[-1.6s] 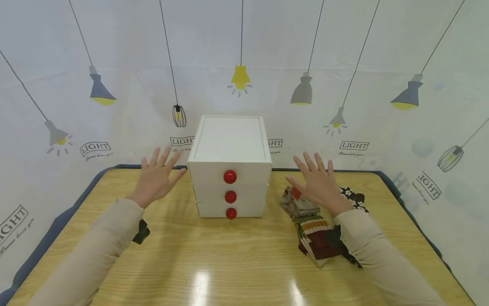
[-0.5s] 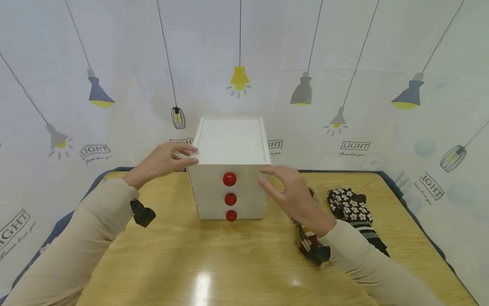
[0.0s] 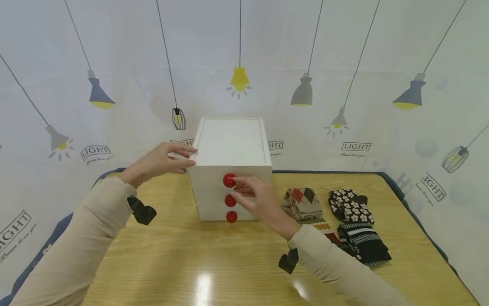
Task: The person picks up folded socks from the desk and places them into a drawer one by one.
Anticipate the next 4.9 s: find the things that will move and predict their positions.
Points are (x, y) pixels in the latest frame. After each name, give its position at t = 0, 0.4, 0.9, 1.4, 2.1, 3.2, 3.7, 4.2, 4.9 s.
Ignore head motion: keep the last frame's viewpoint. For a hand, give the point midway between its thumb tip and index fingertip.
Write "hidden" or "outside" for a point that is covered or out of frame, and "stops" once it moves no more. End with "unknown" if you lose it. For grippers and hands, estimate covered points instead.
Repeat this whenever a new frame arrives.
white drawer with red knob: (229, 178) (230, 179) (229, 179) (228, 185) (225, 207) (224, 232) (225, 234) stops
right hand: (233, 185) (231, 181) (228, 180) (227, 189) (225, 211) (224, 239) (227, 241) (290, 228) (367, 217)

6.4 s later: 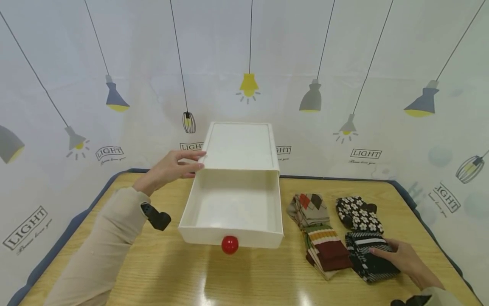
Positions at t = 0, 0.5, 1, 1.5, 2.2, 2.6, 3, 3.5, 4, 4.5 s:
black and white striped folded socks: (371, 256) (372, 256) (378, 255) (371, 213) (277, 179) (241, 192) (227, 197) (220, 202) stops
right hand: (371, 238) (369, 240) (378, 236) (378, 194) (286, 156) (255, 169) (239, 179) (235, 186) (235, 184) (259, 183)

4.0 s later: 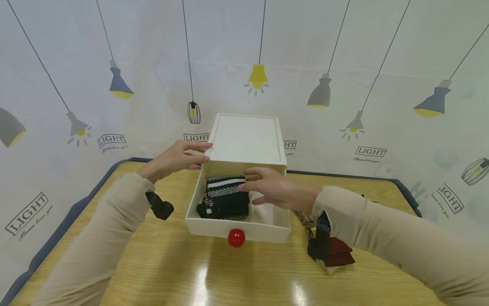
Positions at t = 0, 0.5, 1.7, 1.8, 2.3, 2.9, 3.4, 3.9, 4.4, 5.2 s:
dark floral folded socks: (364, 215) (364, 215) (364, 215) (364, 215) (364, 212) (363, 212) (362, 214) (365, 212) (367, 209) (345, 181)
right hand: (242, 179) (269, 179) (366, 197) (366, 199) (365, 203) (365, 206) (364, 207) unknown

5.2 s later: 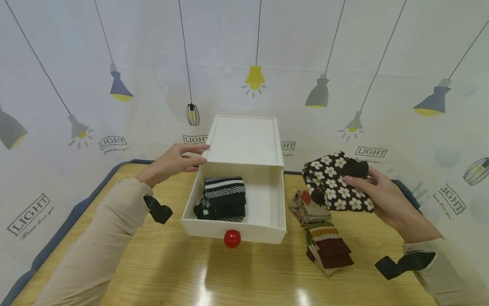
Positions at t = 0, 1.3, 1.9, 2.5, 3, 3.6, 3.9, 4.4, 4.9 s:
dark floral folded socks: (337, 182) (256, 194) (252, 196) (254, 200) stops
right hand: (350, 168) (263, 179) (256, 182) (261, 173) (259, 175) (257, 237) (244, 245) (236, 241) (236, 230)

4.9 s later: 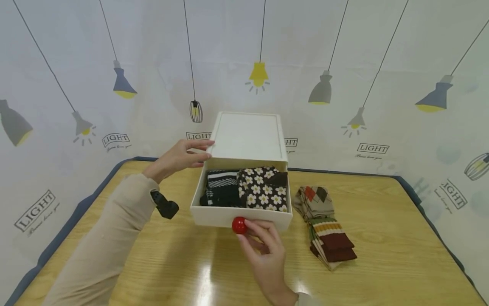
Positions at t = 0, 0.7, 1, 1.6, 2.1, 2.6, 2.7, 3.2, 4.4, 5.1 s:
white drawer with red knob: (240, 219) (243, 185) (245, 175) stops
white drawer with red knob: hidden hidden (242, 192) (242, 192) (244, 192) (243, 192) (243, 195) (244, 213) (240, 246) (240, 247)
right hand: (242, 225) (245, 188) (246, 178) (249, 174) (244, 192) (243, 191) (243, 193) (245, 214) (245, 249) (336, 219)

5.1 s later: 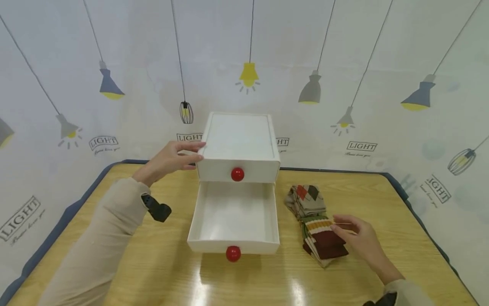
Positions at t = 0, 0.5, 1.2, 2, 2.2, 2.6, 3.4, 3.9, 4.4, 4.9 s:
maroon folded socks with yellow and green stripes: (324, 240) (324, 240) (323, 240) (324, 242) (324, 242) (326, 244) (300, 210) (256, 214) (236, 208) (236, 211)
right hand: (327, 217) (320, 220) (318, 224) (323, 224) (323, 226) (325, 230) (306, 191) (264, 193) (250, 194) (249, 191)

